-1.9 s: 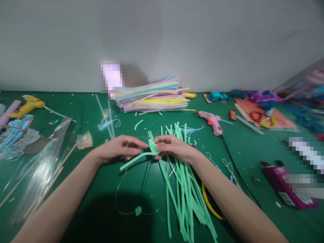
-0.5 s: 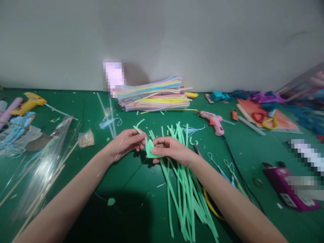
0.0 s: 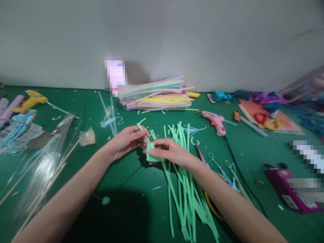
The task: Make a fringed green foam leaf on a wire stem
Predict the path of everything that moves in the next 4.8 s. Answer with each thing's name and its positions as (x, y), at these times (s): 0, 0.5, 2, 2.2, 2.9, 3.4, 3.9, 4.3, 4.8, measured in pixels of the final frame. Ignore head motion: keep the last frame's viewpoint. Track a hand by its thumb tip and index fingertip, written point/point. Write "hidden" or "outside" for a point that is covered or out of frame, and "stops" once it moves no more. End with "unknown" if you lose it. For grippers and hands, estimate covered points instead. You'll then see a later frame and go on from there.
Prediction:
green fuzzy leaf on a wire stem: (151, 153) (160, 143) (174, 169) (174, 172) (156, 161) (162, 151) (159, 149) (159, 155) (158, 154)
left hand: (149, 130)/(148, 137) (132, 112)/(137, 116) (167, 170)/(149, 173) (168, 170)/(150, 173) (152, 160)/(142, 167) (160, 145)/(159, 149) (158, 141)/(156, 146) stops
right hand: (149, 153)/(149, 154) (155, 138)/(155, 143) (170, 149)/(160, 150) (172, 151)/(163, 151) (166, 148)/(159, 146) (166, 141)/(164, 137) (164, 137)/(165, 138) (166, 138)/(166, 140) (168, 145)/(160, 139)

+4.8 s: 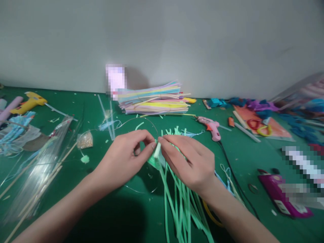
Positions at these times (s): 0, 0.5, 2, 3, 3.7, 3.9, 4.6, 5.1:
green fuzzy leaf on a wire stem: (155, 158) (156, 153) (159, 151) (174, 140) (174, 132) (168, 137) (166, 140) (164, 139)
left hand: (155, 143)/(154, 148) (155, 144)/(157, 147) (155, 150)/(154, 150) (136, 147)/(149, 153) (143, 200)/(136, 198) (160, 157)/(162, 139) (162, 154)/(159, 133) (153, 144)/(154, 145)
right hand: (165, 149)/(156, 143) (163, 139)/(161, 141) (162, 139)/(161, 144) (177, 138)/(183, 152) (177, 131)/(178, 143) (170, 137)/(171, 150) (167, 140)/(173, 153) (166, 138)/(171, 151)

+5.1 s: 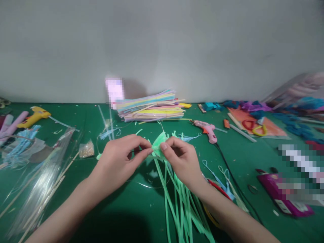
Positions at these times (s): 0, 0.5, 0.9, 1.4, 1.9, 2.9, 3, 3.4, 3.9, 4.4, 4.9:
green fuzzy leaf on a wire stem: (159, 145) (160, 142) (157, 137) (143, 124) (141, 131) (148, 157) (149, 158) (153, 160) (151, 158) (154, 160) (155, 162)
large scissors with red and yellow handles: (211, 189) (211, 189) (211, 189) (211, 189) (211, 189) (223, 169) (215, 171) (181, 155) (177, 152) (170, 153) (167, 153)
left hand: (149, 150)/(150, 150) (151, 148)/(151, 148) (142, 141)/(147, 140) (138, 136)/(137, 135) (138, 140)/(136, 138) (149, 161)/(155, 154) (149, 162)/(156, 155) (151, 163)/(156, 158) (151, 163)/(154, 158) (154, 164)/(156, 160) (154, 165)/(157, 161)
right hand: (161, 143)/(166, 155) (166, 139)/(166, 154) (168, 138)/(160, 143) (167, 137)/(164, 129) (178, 145)/(175, 144) (213, 184)/(215, 162) (200, 185)/(209, 152) (188, 159)/(180, 145) (188, 154)/(179, 142) (176, 157)/(171, 146) (174, 152)/(170, 148)

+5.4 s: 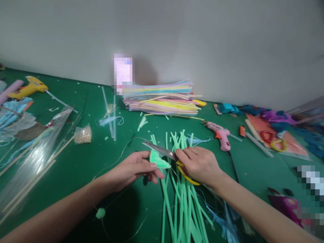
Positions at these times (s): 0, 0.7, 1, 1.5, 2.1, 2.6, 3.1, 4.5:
green fuzzy leaf on a wire stem: (158, 161) (160, 165) (159, 164) (157, 164) (156, 179) (158, 188) (163, 184) (144, 145)
large scissors with red and yellow handles: (176, 157) (207, 156) (209, 166) (202, 200) (213, 188) (213, 184) stops
left hand: (159, 165)/(159, 164) (161, 171)/(162, 171) (160, 170)/(162, 169) (158, 171)/(159, 172) (157, 187)/(154, 190) (155, 198)/(151, 198) (152, 189)/(157, 204) (139, 161)/(144, 166)
right hand: (179, 155)/(178, 154) (233, 162)/(190, 157) (209, 173)/(190, 160) (195, 228)/(179, 197) (204, 178)/(198, 171) (151, 174)/(157, 177) (152, 168)/(159, 168) (178, 155)/(179, 154)

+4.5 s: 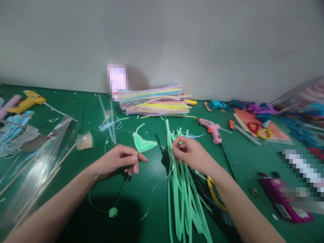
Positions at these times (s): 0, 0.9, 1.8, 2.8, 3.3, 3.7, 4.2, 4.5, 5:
green fuzzy leaf on a wire stem: (143, 144) (142, 144) (143, 146) (141, 152) (141, 152) (144, 152) (143, 150) (142, 149) (139, 148)
long green pipe cleaner: hidden (184, 181) (217, 179) (205, 176) (194, 188) (192, 186) (182, 183) (178, 184) (178, 186)
left hand: (139, 159)/(144, 163) (140, 158)/(144, 162) (143, 159)/(141, 163) (134, 160)/(136, 158) (137, 160)/(138, 160) (139, 161)/(140, 157) (138, 157)/(138, 159) stops
right hand: (174, 150)/(175, 150) (175, 143)/(179, 134) (168, 163)/(166, 165) (152, 163)/(151, 163) (155, 170)/(154, 160) (156, 166)/(153, 165) (154, 163)/(150, 162) (152, 161)/(148, 159) (151, 159)/(147, 159)

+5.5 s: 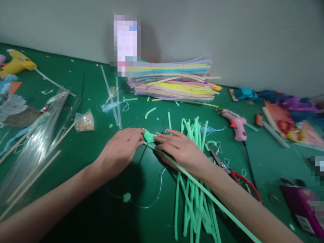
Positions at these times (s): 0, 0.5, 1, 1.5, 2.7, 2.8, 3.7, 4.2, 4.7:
long green pipe cleaner: (202, 188) (202, 188) (200, 191) (200, 189) (213, 143) (206, 126) (164, 98) (159, 99) (104, 120)
left hand: (142, 141)/(143, 142) (145, 137)/(144, 138) (142, 131)/(141, 132) (142, 129)/(140, 130) (148, 140)/(153, 138) (149, 140)/(153, 139) (149, 139)/(149, 135) (153, 141)/(157, 135) (138, 141)/(140, 140)
right hand: (160, 152)/(156, 151) (159, 149)/(156, 149) (157, 148)/(155, 147) (158, 149)/(157, 148) (158, 141)/(155, 142) (160, 141)/(154, 140) (153, 139)/(156, 143) (151, 139)/(151, 139) (159, 150)/(153, 148)

